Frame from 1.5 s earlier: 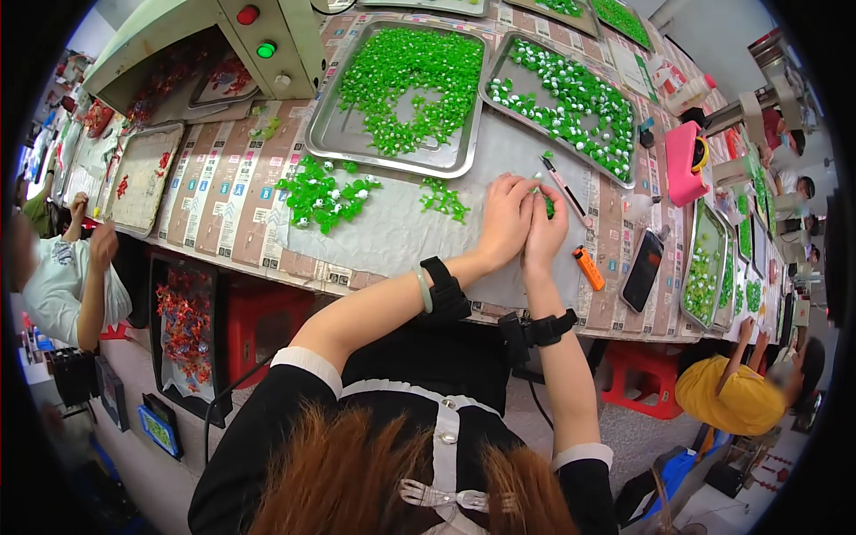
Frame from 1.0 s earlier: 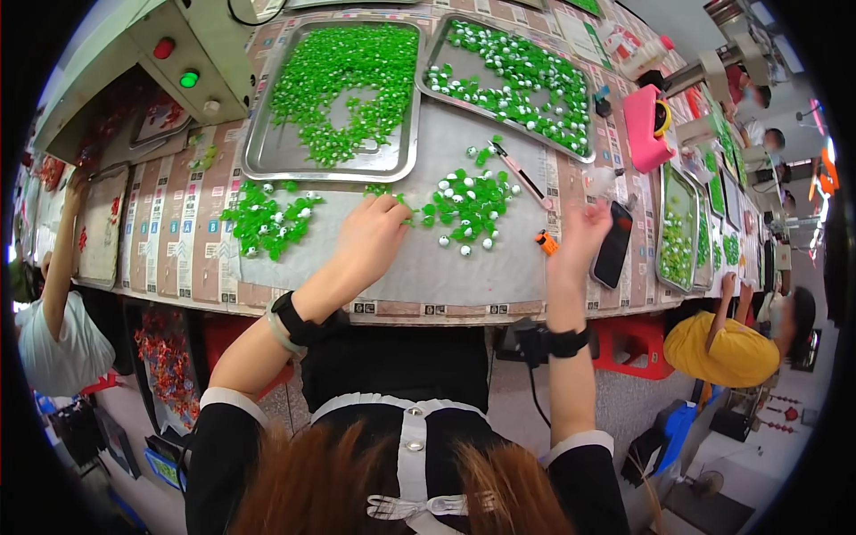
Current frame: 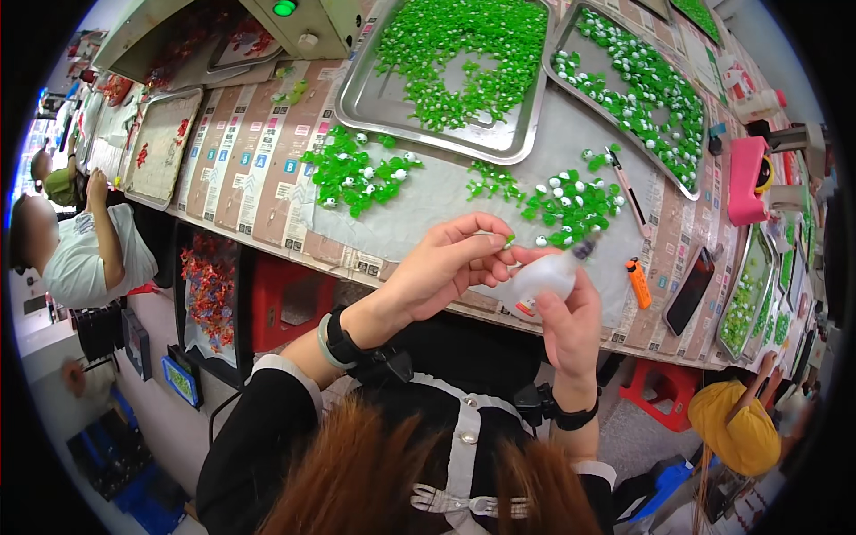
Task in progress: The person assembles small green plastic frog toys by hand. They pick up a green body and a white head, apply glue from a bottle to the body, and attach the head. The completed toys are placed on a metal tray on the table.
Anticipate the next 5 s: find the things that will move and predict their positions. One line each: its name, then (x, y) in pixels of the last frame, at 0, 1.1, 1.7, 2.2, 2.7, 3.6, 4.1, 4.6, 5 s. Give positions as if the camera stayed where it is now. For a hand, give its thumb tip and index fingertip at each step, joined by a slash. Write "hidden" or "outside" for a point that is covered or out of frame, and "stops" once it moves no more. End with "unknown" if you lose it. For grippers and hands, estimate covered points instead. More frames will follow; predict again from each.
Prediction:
translucent glue bottle: (546, 280) (587, 302) (596, 306) (588, 304) (586, 303) (654, 231) (643, 226) stops
small green toy body: (508, 242) (507, 242) (507, 251) (503, 249) (505, 251) (475, 225) (501, 253) (513, 269) (516, 275)
white and green toy head: (581, 256) (581, 256) (581, 256) (581, 256) (581, 256) (581, 256) (584, 258) (543, 270) (532, 276)
left hand: (495, 240)/(508, 235) (482, 242)/(502, 241) (489, 251)/(503, 241) (489, 251)/(499, 239) (490, 252)/(499, 240) (460, 226)/(470, 219) (485, 252)/(495, 246) (502, 273)/(513, 260) (500, 279)/(511, 266)
right hand: (542, 293)/(544, 248) (571, 330)/(627, 297) (598, 336)/(636, 301) (593, 331)/(634, 299) (588, 335)/(631, 299) (652, 233)/(678, 230) (582, 263)/(589, 252) (552, 281)/(547, 257) (540, 285)/(543, 268)

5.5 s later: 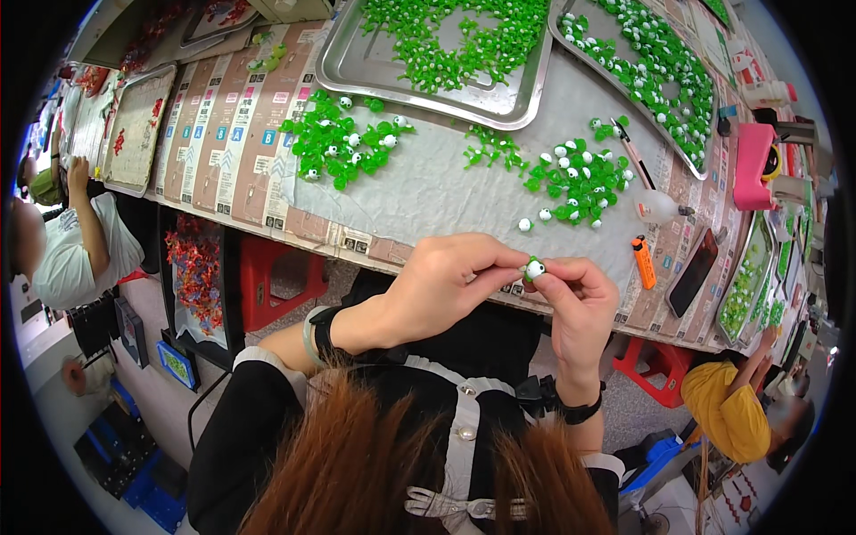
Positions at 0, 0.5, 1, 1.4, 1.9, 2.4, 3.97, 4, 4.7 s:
small green toy body: (526, 269) (531, 284) (535, 274) (531, 278) (527, 273) (535, 271) (537, 287) (537, 288) (539, 279)
white and green toy head: (535, 269) (542, 283) (550, 277) (546, 280) (542, 276) (548, 273) (550, 287) (550, 287) (550, 275)
left hand: (513, 271)/(522, 258) (511, 285)/(525, 275) (519, 286)/(524, 238) (517, 288)/(517, 236) (524, 285)/(521, 238) (521, 278)/(528, 256) (520, 295)/(509, 284) (520, 296)/(510, 285) (522, 286)/(511, 282)
right hand: (540, 278)/(542, 268) (544, 294)/(549, 285) (553, 290)/(562, 280) (548, 292)/(558, 279) (547, 287)/(554, 275) (553, 281)/(556, 270) (554, 293)/(561, 290) (554, 294)/(561, 290) (555, 284)/(559, 271)

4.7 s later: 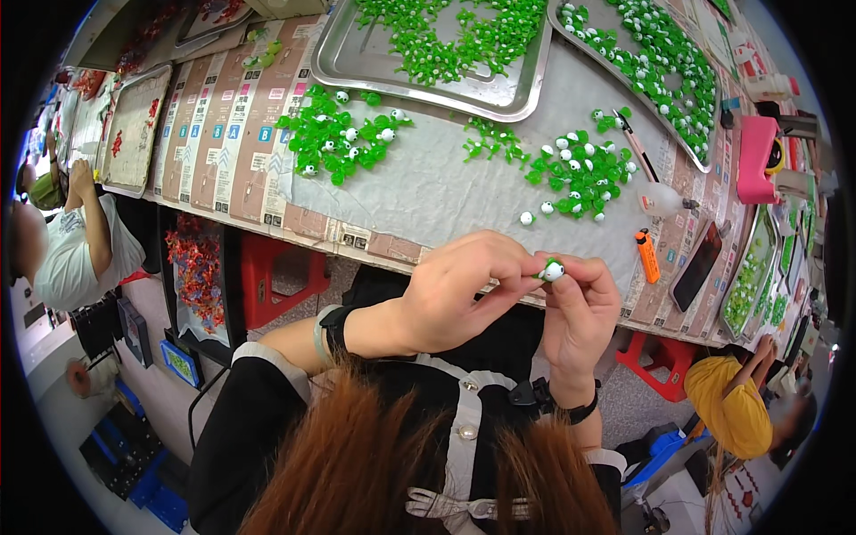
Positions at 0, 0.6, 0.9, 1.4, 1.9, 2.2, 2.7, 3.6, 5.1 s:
translucent glue bottle: (662, 201) (662, 201) (662, 201) (662, 201) (662, 201) (662, 201) (670, 202) (621, 288) (613, 294)
small green toy body: (542, 274) (544, 262) (548, 269) (546, 272) (492, 216) hidden hidden hidden hidden
white and green toy head: (552, 270) (559, 261) (560, 265) (558, 267) (500, 216) hidden hidden hidden hidden
small green toy body: hidden hidden hidden hidden hidden hidden (499, 183) (515, 214) (514, 220)
left hand: (524, 281)/(513, 277) (526, 276)/(531, 251) (532, 287)/(532, 274) (533, 287)/(531, 278) (478, 234)/(480, 228) (437, 160)/(437, 146) (483, 183)/(497, 171) (493, 217)/(507, 214) (494, 223)/(502, 208)
right hand: (558, 279)/(562, 265) (556, 278)/(573, 259) (553, 283)/(580, 258) (555, 284)/(571, 267) (536, 264)/(549, 230) (662, 241)/(688, 232) (658, 202)/(671, 191) (601, 308)/(643, 278) (605, 311)/(637, 279)

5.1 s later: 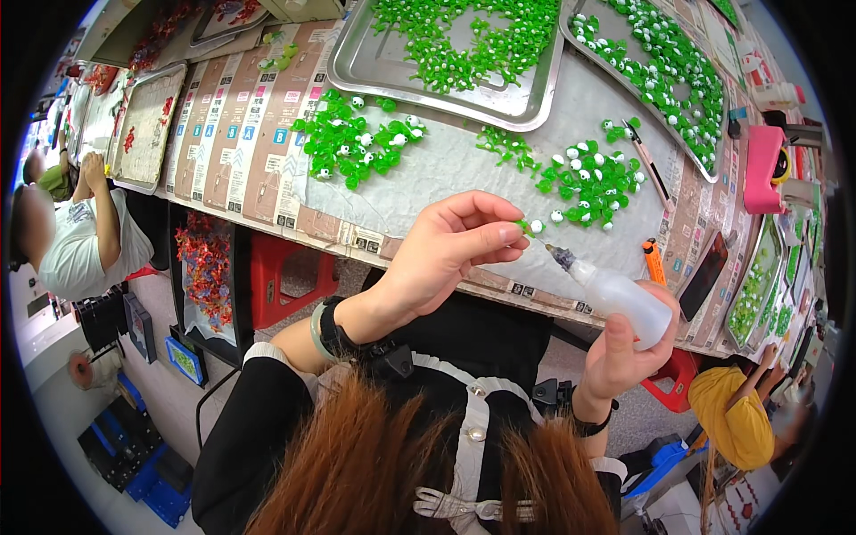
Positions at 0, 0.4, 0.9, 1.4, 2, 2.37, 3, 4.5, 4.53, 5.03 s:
translucent glue bottle: (619, 300) (612, 297) (611, 297) (672, 210) (661, 206) stops
small green toy body: (524, 227) (526, 229) (527, 232) (499, 210) (501, 226) (519, 237) (534, 255) (545, 269) stops
white and green toy head: (536, 226) (536, 226) (536, 226) (536, 226) (531, 231) (562, 248) (550, 259) (555, 268) (555, 269) (546, 261)
right hand: (611, 318)/(643, 287) (602, 314)/(636, 288) (594, 314)/(636, 288) (661, 215)/(685, 212) (536, 238)/(536, 220) (576, 256)/(563, 228) (553, 273)/(560, 250) (563, 273)/(564, 265) (563, 273)/(564, 264) (559, 257)/(556, 256)

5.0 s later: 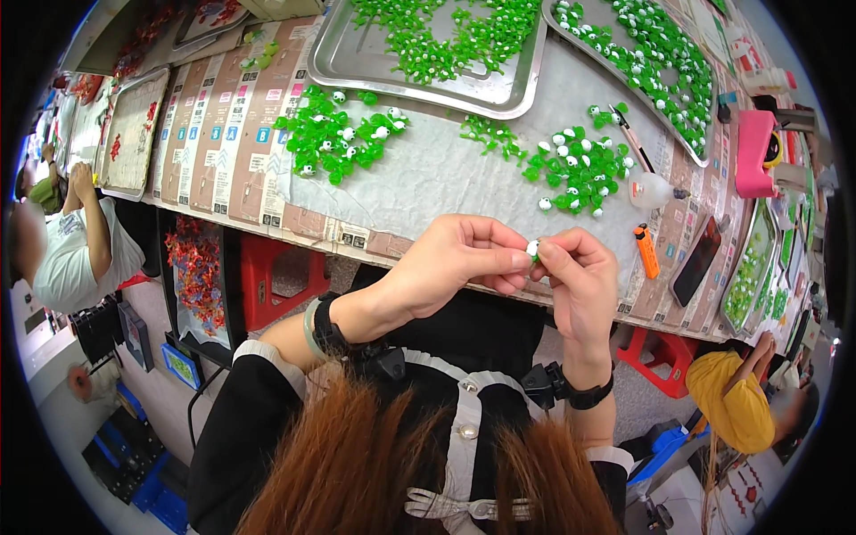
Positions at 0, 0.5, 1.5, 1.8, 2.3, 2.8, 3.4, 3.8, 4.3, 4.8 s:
small green toy body: (531, 257) (538, 253) (549, 287) (546, 286) (539, 283) (537, 274) (541, 267) (545, 264) (540, 262) (413, 163)
white and green toy head: (535, 249) (551, 252) (565, 284) (560, 284) (554, 282) (552, 273) (556, 267) (559, 260) (554, 261) (420, 162)
left hand: (522, 253)/(526, 252) (533, 265)/(536, 243) (541, 295)/(552, 272) (536, 295)/(549, 271) (535, 294)/(543, 271) (530, 283)/(538, 261) (533, 281)/(544, 254) (530, 277)/(535, 248) (530, 274)/(529, 254) (419, 174)/(416, 156)
right hand: (548, 245)/(545, 244) (558, 257)/(563, 248) (565, 295)/(578, 282) (562, 294)/(571, 283) (558, 294)/(565, 282) unknown

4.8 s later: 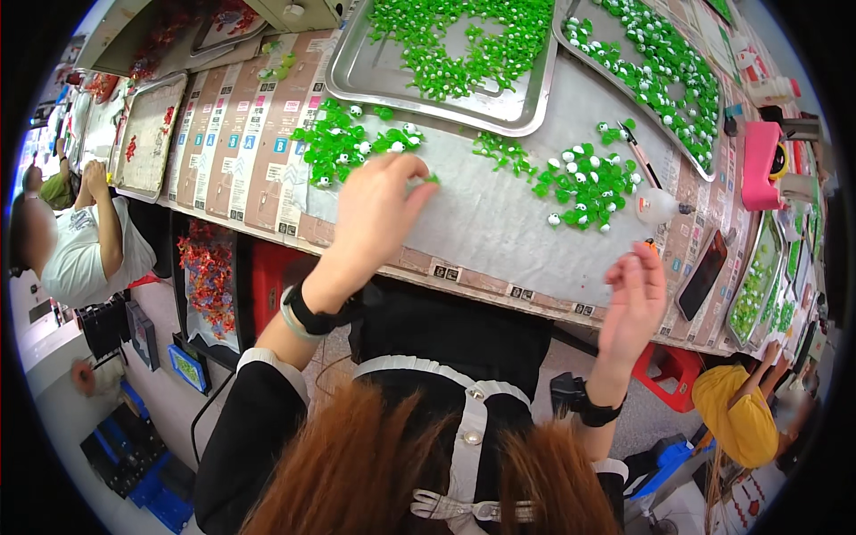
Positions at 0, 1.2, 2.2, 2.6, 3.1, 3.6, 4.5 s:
translucent glue bottle: (657, 206) (679, 238) (603, 300) (599, 294) (609, 302) (600, 301) (627, 283)
white and green toy head: (433, 178) (413, 165) stops
left hand: (431, 188)/(429, 172) (495, 201)/(497, 200) (493, 223)/(508, 229) (495, 225)/(509, 232) (495, 227)/(507, 218) stops
right hand: (632, 262)/(636, 245) (678, 240)/(681, 212) (588, 321)/(638, 292) (587, 312)/(628, 284) (601, 319)/(640, 292) (591, 315)/(628, 291) (619, 294)/(653, 275)

